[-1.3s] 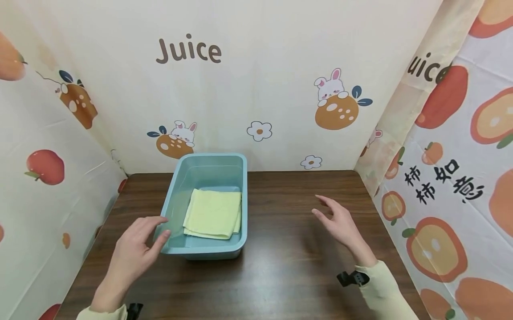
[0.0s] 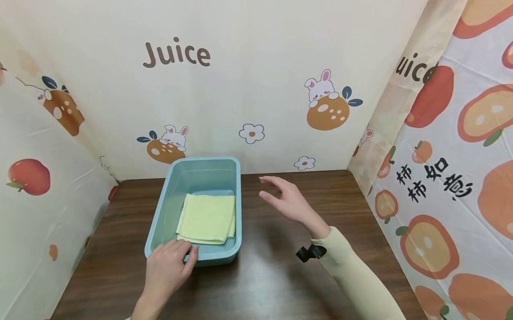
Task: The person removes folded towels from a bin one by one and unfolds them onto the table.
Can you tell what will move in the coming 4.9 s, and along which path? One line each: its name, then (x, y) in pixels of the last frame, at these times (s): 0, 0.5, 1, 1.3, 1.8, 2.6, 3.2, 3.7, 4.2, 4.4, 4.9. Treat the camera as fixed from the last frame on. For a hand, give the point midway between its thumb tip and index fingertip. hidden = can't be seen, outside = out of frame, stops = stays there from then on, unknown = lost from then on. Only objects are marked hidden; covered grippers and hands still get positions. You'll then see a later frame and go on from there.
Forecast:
right hand: (259, 186) (235, 174) (218, 170) (212, 169) (199, 170) (190, 174) (190, 179) (190, 180) (192, 185) stops

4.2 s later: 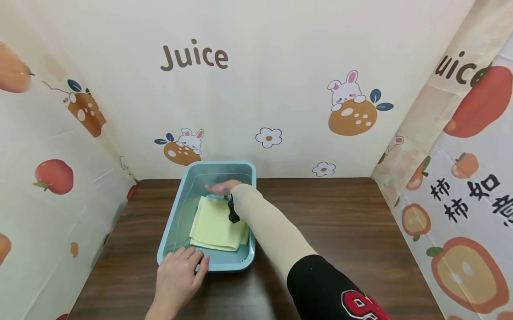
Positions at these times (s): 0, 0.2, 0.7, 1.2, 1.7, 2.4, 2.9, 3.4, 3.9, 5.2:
light yellow-green towel: (219, 224) (219, 224) (218, 230) (217, 233) (217, 235) (217, 233) (216, 229) (215, 225) (214, 218) (249, 192)
right hand: (207, 189) (208, 189) (205, 192) (203, 211) (204, 214) (203, 213) (206, 208) (203, 204) (203, 193) (253, 160)

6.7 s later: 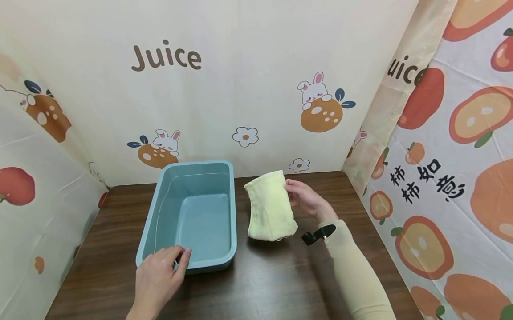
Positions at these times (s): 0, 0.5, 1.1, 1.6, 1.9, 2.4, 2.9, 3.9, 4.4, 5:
light yellow-green towel: (270, 209) (280, 214) (285, 216) (285, 216) (285, 216) (285, 217) (284, 215) (284, 215) (284, 216) (290, 215)
left hand: (187, 259) (187, 259) (207, 237) (263, 223) (289, 229) (272, 225) (267, 227) (262, 226) (259, 223) (258, 223)
right hand: (282, 188) (296, 197) (310, 196) (316, 203) (316, 209) (306, 223) (308, 215) (274, 229) (286, 215) (319, 203)

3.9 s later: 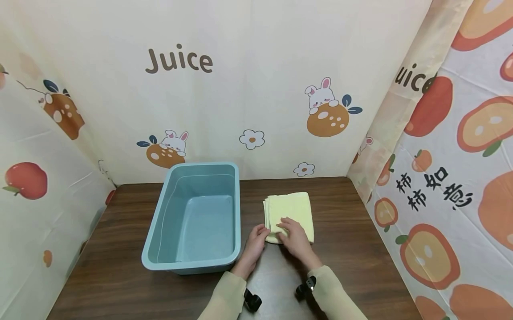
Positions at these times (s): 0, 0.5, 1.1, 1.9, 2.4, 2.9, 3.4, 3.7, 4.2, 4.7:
light yellow-green towel: (289, 218) (289, 218) (294, 218) (311, 221) stops
right hand: (278, 232) (291, 219) (324, 207) (355, 226) (367, 238) (357, 221) (346, 218) (347, 217) (357, 201) (360, 209)

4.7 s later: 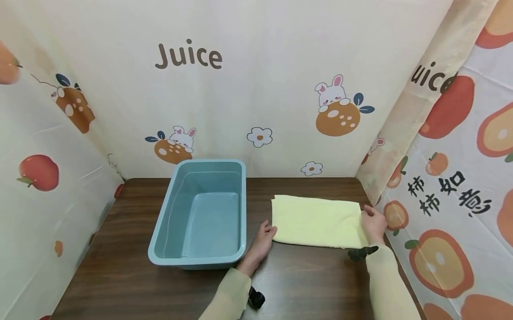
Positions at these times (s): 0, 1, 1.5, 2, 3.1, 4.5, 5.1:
light yellow-green towel: (318, 221) (315, 216) (313, 213) (312, 209) (311, 206) (315, 207) (317, 215)
left hand: (271, 224) (290, 219) (290, 220) (289, 216) (283, 203) (278, 203) (277, 221)
right hand: (368, 211) (357, 212) (345, 209) (338, 207) (348, 200) (364, 204) (376, 222)

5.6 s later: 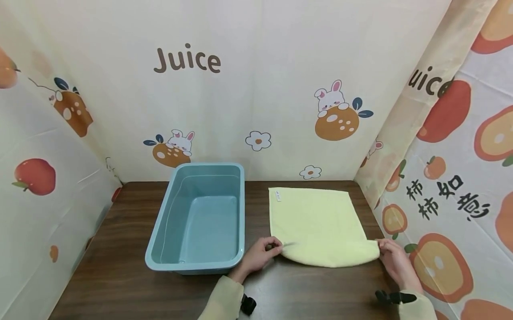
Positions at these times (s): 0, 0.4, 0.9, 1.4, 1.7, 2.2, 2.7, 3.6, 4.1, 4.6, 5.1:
light yellow-green towel: (318, 228) (317, 229) (317, 231) (318, 240) (319, 240) (316, 240) (313, 240) (313, 235) stops
left hand: (284, 252) (286, 264) (285, 269) (286, 263) (290, 252) (291, 259) (295, 241) (297, 230) (306, 229) (305, 236) unknown
right hand: (382, 246) (373, 244) (373, 247) (370, 249) (353, 243) (337, 246) (333, 231) (325, 221) (331, 223) (328, 224) unknown

